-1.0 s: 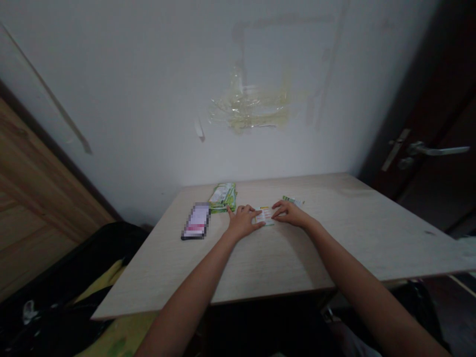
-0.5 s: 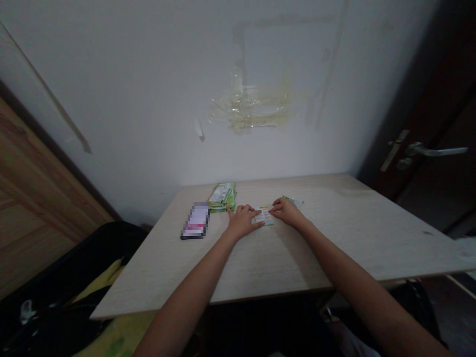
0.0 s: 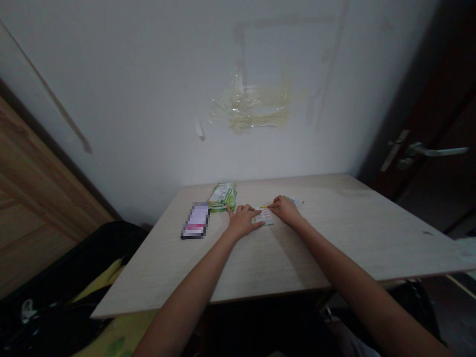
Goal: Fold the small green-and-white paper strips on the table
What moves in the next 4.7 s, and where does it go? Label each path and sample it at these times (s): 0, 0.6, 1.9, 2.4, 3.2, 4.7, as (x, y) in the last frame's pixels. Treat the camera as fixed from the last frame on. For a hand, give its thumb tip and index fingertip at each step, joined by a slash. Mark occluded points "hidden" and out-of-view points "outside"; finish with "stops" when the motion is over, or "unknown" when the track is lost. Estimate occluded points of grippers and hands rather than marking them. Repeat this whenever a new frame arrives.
right hand: (270, 208)/(268, 207) (271, 210)/(269, 207) (274, 220)/(269, 209) (275, 222)/(270, 210) (274, 224)/(269, 210) (267, 219)/(266, 220)

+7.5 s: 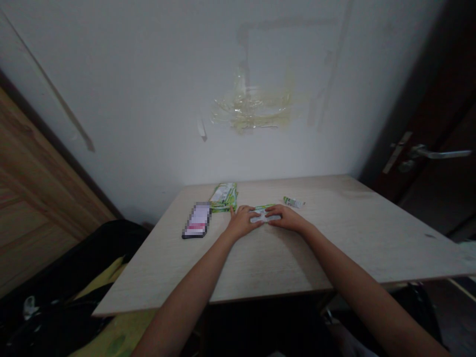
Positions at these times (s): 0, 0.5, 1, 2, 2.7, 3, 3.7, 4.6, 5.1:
left hand: (262, 223)/(261, 217) (258, 215)/(258, 218) (257, 215)/(258, 208) (260, 218)/(261, 216) (260, 217)/(261, 216) (260, 216)/(261, 216) (259, 216)/(260, 216) (263, 225)/(265, 221) (260, 223)/(264, 219)
right hand: (269, 223)/(264, 218) (270, 215)/(269, 216) (269, 213)/(267, 207) (267, 218)/(265, 218) (266, 217)/(264, 216) (266, 217)/(264, 215) (266, 216)/(263, 215) (269, 214)/(266, 211) (271, 214)/(266, 212)

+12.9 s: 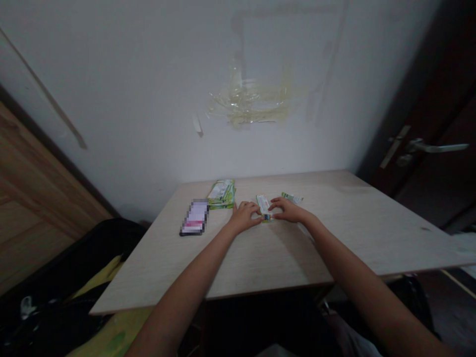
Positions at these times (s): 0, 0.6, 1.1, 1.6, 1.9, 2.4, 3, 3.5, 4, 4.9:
right hand: (273, 217)/(269, 212) (275, 221)/(270, 212) (271, 211)/(269, 211) (272, 212)/(270, 210) (271, 212)/(268, 208) (271, 208)/(266, 203) stops

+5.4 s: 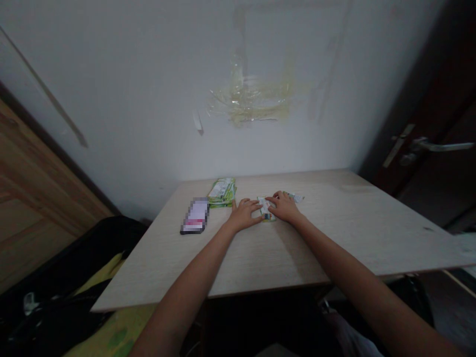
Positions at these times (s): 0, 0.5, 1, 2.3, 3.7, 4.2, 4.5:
right hand: (268, 206)/(267, 199) (270, 203)/(267, 199) (270, 203)/(269, 200) (269, 199)/(268, 200) (273, 212)/(268, 204) (276, 220)/(269, 206) (276, 220)/(269, 207)

